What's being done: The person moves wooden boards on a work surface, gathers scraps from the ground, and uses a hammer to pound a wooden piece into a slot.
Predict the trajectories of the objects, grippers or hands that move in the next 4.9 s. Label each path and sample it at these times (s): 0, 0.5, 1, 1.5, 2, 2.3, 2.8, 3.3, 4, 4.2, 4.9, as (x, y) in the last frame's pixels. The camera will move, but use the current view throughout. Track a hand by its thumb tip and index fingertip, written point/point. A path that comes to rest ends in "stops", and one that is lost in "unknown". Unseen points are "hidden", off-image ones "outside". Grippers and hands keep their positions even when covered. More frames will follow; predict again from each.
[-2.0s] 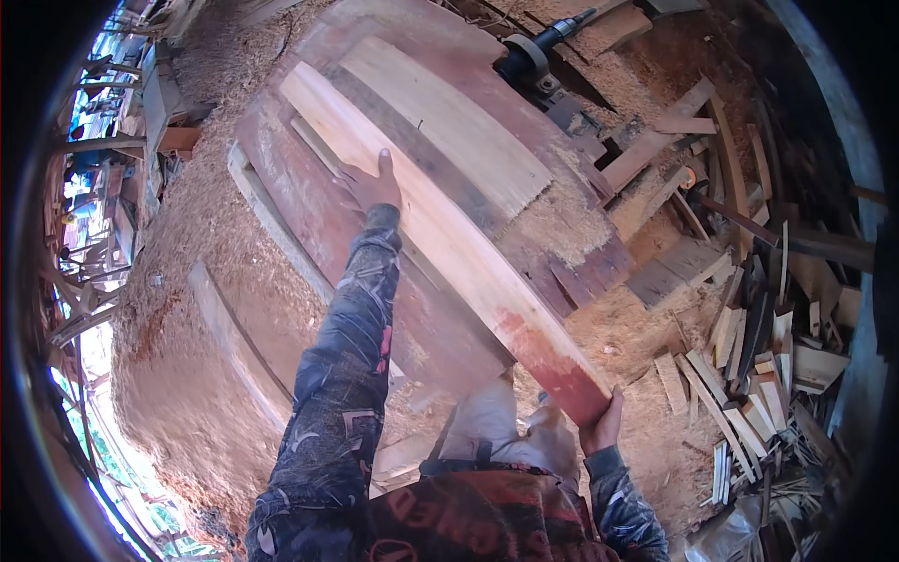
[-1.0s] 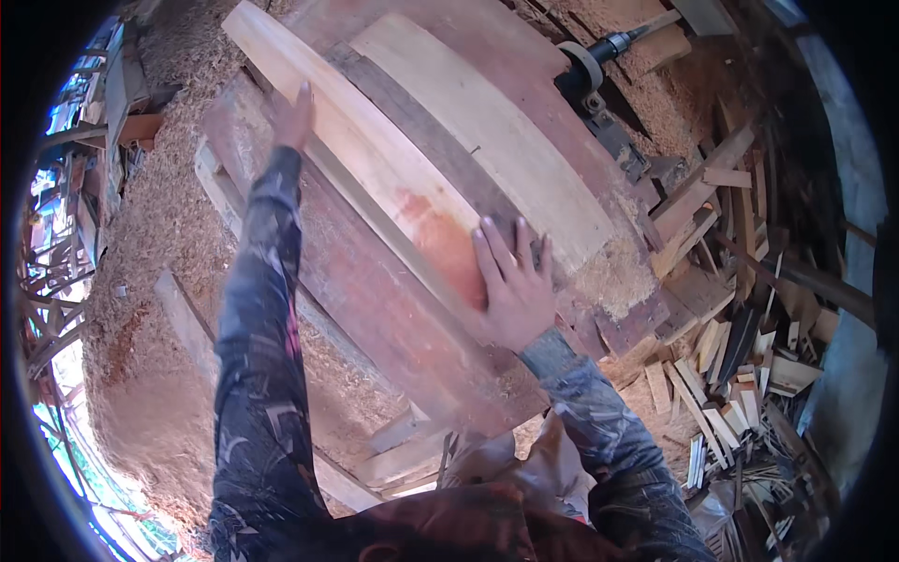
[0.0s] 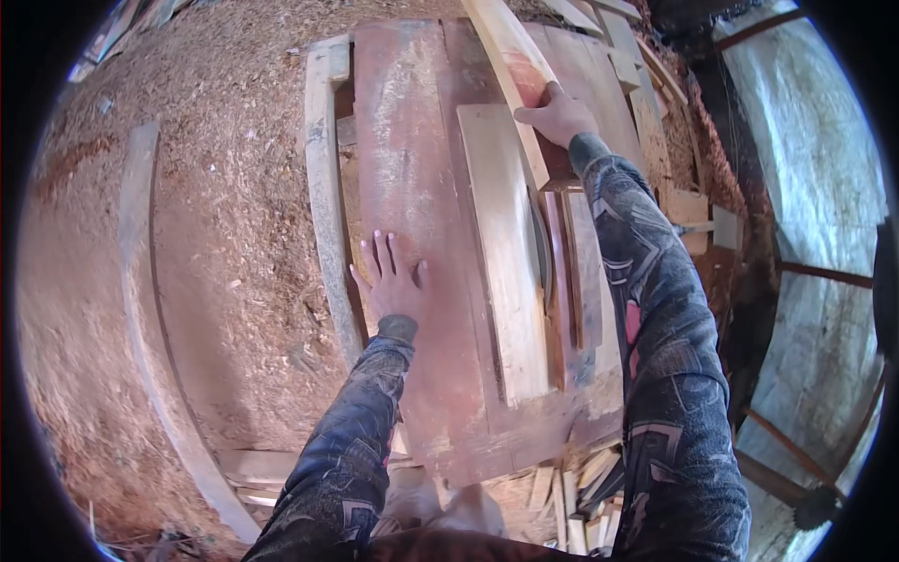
thick pale wooden board with reddish end: (508, 56) (646, 201) (541, 360) (472, 400) (428, 537) (426, 555) outside outside outside outside outside
long thin wooden strip: hidden hidden (509, 498) (460, 512) outside outside outside outside (505, 549) (516, 555) outside
right hand: (521, 111)/(548, 94) (784, 435)/(682, 431) outside outside outside outside outside outside outside outside outside

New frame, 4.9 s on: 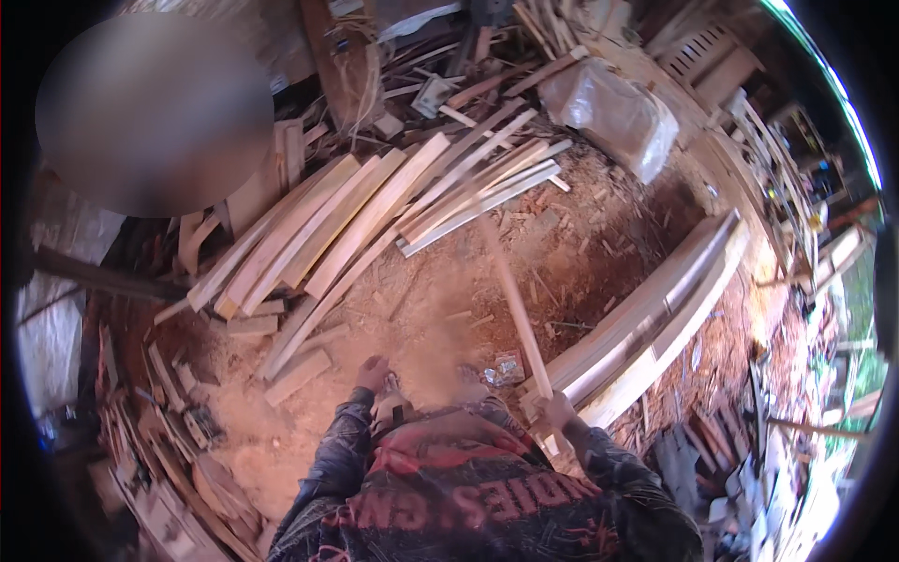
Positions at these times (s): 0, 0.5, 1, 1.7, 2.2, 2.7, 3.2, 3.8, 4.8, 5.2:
left hand: (388, 356)/(390, 358) (379, 480)/(385, 482) (426, 536)/(434, 534) outside outside outside outside outside outside outside
right hand: (542, 395)/(543, 399) (442, 284)/(446, 286) (433, 429)/(438, 420) (340, 502)/(353, 498) outside (256, 556)/(255, 551) (263, 549)/(259, 544) (264, 559)/(265, 557) outside outside

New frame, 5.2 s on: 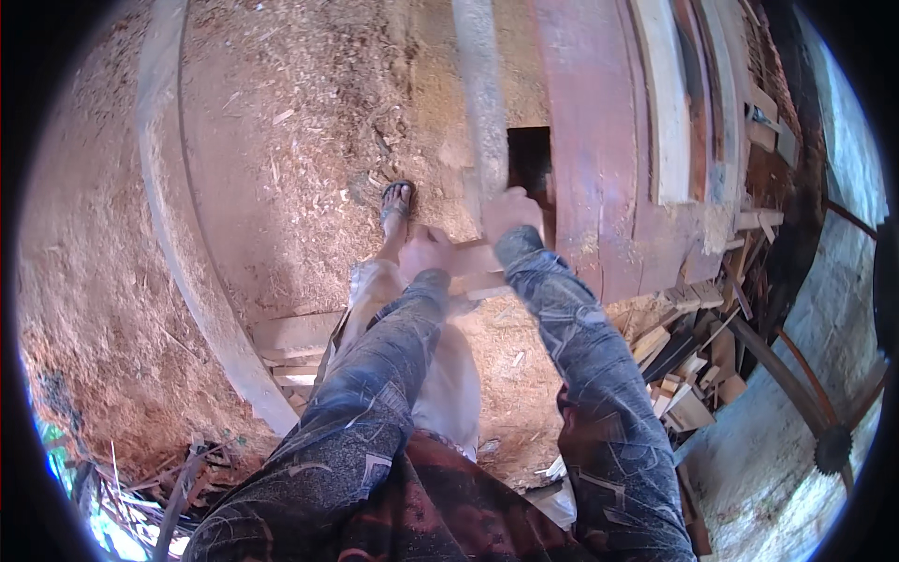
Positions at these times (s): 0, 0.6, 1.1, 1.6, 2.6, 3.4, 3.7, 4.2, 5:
small orange-brown wood wedge: (467, 206) (366, 181) hidden hidden hidden hidden hidden hidden hidden
short narrow wood shim: hidden hidden hidden hidden (501, 311) hidden hidden hidden (534, 310)
left hand: (432, 228)/(430, 237) (444, 239)/(439, 243) (428, 227)/(427, 234) (408, 196)/(395, 203) (345, 169)/(345, 169) (439, 234)/(437, 241) (391, 191)/(390, 199) (376, 178)/(377, 176) (390, 200)/(374, 199)
right hand: (498, 210)/(502, 211) (385, 198)/(402, 189) (524, 389)/(540, 377) (518, 415)/(513, 411) (492, 315)/(509, 311) (511, 370)/(520, 372) (473, 359)/(479, 359) (478, 359)/(477, 352) (525, 323)/(539, 309)

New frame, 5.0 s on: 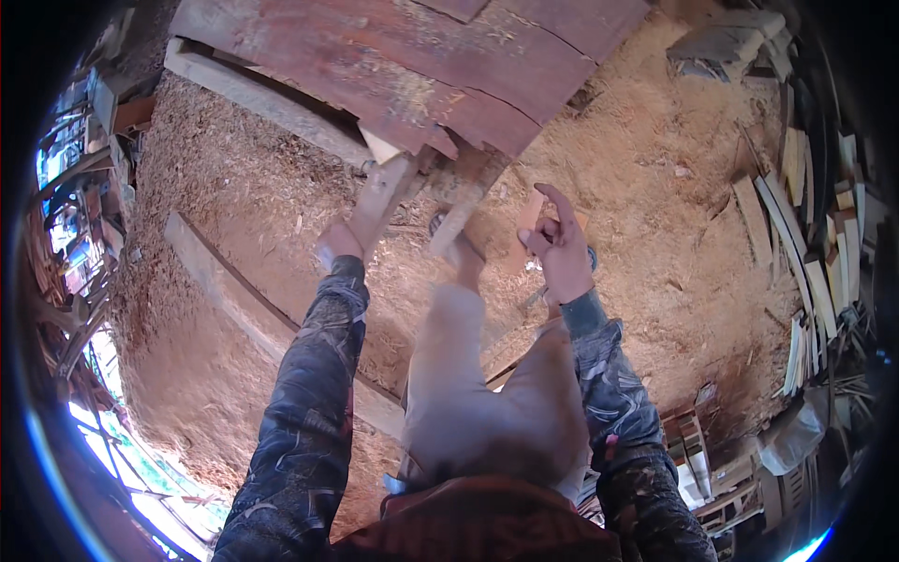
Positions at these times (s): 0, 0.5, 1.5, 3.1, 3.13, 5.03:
short narrow wood shim: (532, 211) (487, 182) hidden hidden hidden hidden
short pale wood scrap: hidden hidden hidden (681, 367) (680, 369) (579, 448)
left hand: (349, 219)/(345, 227) (358, 214)/(363, 225) (334, 258)/(329, 265) (718, 427)/(723, 417) (718, 429)/(723, 419) (664, 454)/(670, 452)
right hand: (531, 235)/(542, 205) (515, 181)/(532, 178) (496, 433)/(497, 428) (678, 372)/(681, 370) (676, 373)/(679, 370) (590, 447)/(586, 442)

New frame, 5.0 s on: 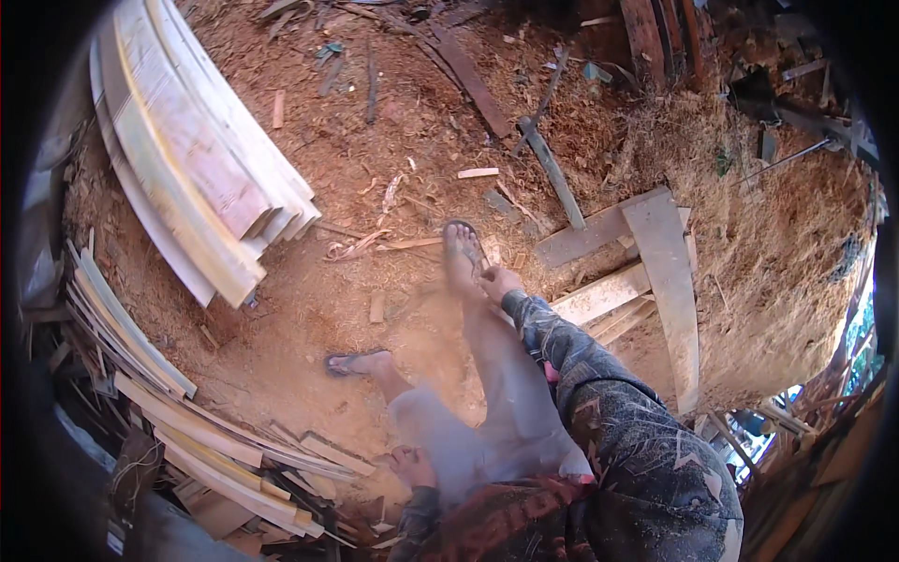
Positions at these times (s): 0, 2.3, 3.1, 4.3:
left hand: (416, 452)/(405, 452) (180, 184)/(183, 190) outside outside
right hand: (478, 279)/(479, 267) (515, 240)/(512, 258) (656, 128)/(647, 141) (668, 107)/(661, 111)

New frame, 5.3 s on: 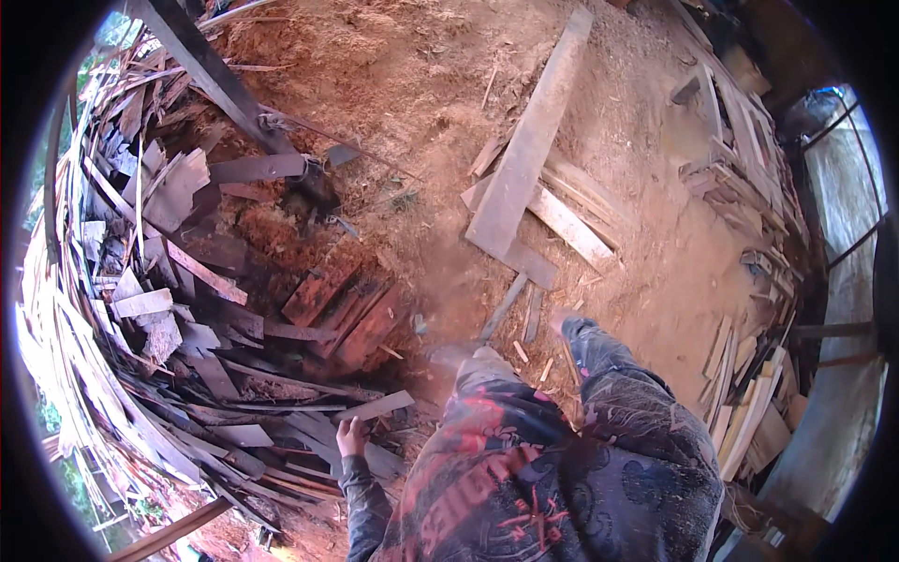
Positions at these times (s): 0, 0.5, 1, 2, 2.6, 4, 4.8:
flat tan wood offcut: (486, 156) (486, 156) (486, 156) (482, 155) (495, 158) (700, 267) (769, 220)
left hand: (362, 413)/(364, 414) (464, 464)/(468, 467) (475, 408)/(476, 410) (500, 154)/(492, 149) (498, 155)/(495, 152) (729, 256)/(730, 262) (796, 220)/(793, 219)
right hand: (564, 331)/(567, 325) (651, 399)/(655, 402) (631, 329)/(632, 333) (693, 341)/(691, 347) (692, 301)/(691, 306) (742, 272)/(738, 258) (793, 226)/(786, 224)

